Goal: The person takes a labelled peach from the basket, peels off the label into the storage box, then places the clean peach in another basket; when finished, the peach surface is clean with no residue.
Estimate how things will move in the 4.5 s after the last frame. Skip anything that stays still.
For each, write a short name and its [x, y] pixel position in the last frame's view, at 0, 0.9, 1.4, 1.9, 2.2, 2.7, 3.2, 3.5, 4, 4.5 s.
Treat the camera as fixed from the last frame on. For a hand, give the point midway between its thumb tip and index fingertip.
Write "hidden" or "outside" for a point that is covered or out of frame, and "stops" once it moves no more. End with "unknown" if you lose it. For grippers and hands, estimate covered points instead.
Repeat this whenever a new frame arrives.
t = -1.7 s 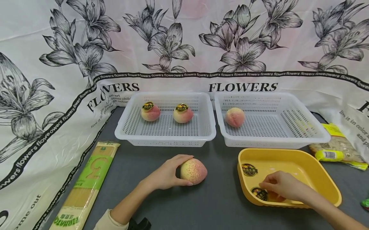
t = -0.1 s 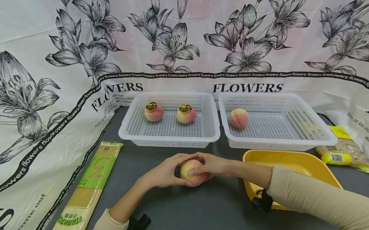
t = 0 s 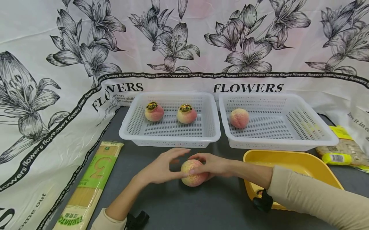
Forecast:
yellow-pink peach: [194, 172] [194, 173] [192, 168] [178, 130] [183, 126] [203, 117] [228, 114] [240, 118] [243, 130] [243, 133]
left hand: [191, 161] [128, 123] [131, 126] stops
right hand: [192, 165] [193, 165] [192, 159] [180, 120] [183, 118] [204, 108] [229, 106] [241, 109] [243, 122] [244, 129]

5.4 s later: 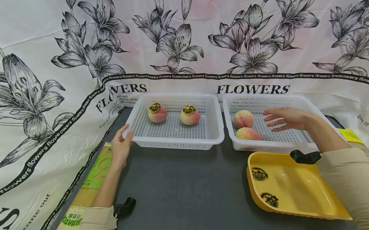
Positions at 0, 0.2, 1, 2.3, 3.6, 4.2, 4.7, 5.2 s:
yellow-pink peach: [190, 116] [190, 116] [190, 116] [190, 116] [190, 114] [190, 102] [192, 104] [193, 133]
black and gold fruit label: [189, 109] [189, 109] [189, 109] [188, 108] [189, 107] [190, 94] [193, 97] [196, 126]
right hand: [265, 112] [261, 105] [221, 93] [192, 108] [191, 110] [192, 98] [194, 100] [196, 128]

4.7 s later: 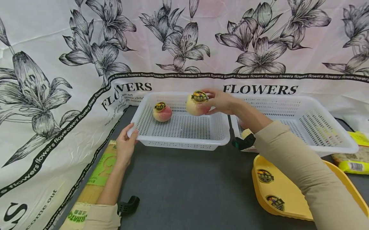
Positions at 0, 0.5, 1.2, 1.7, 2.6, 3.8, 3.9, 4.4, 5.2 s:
yellow-pink peach: [198, 104] [199, 133] [205, 182] [206, 182] [207, 180] stops
black and gold fruit label: [199, 96] [203, 126] [206, 176] [208, 175] [209, 173] [208, 174] [209, 174] [211, 162] [268, 175]
left hand: [139, 127] [139, 127] [139, 127] [148, 124] [209, 177] stops
right hand: [200, 100] [202, 128] [206, 176] [208, 176] [209, 174] [215, 169] [215, 170] [219, 159] [276, 174]

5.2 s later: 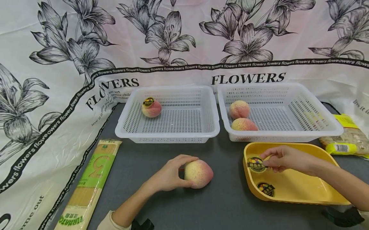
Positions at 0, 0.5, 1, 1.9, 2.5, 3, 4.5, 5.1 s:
yellow-pink peach: [198, 174] [199, 173] [199, 173] [198, 174] [198, 174] [198, 175] hidden [200, 163]
black and gold fruit label: [257, 165] [287, 188] [287, 191] stops
left hand: [200, 171] [200, 170] [200, 171] [200, 171] [200, 171] [200, 172] [126, 124] [127, 125]
right hand: [265, 163] [292, 181] [293, 181] [271, 159] [229, 158] [204, 164] unknown

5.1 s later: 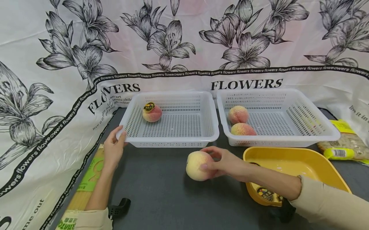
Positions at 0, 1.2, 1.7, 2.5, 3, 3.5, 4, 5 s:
yellow-pink peach: [200, 166] [266, 116] [268, 128] [267, 129] stops
right hand: [204, 158] [269, 110] [268, 122] [266, 121] [272, 93] [237, 83] [202, 88] [171, 96]

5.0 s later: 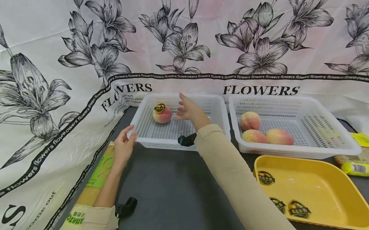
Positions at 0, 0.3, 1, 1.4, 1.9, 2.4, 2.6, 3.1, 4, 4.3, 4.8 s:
yellow-pink peach with label: [162, 114] [162, 114] [159, 115] [158, 115] [158, 116] [159, 112] [160, 107] [163, 95] [182, 141] [195, 165] [206, 192]
right hand: [183, 98] [178, 103] [165, 110] [164, 111] [161, 112] [163, 109] [163, 103] [168, 91] [189, 135] [200, 158] [211, 184]

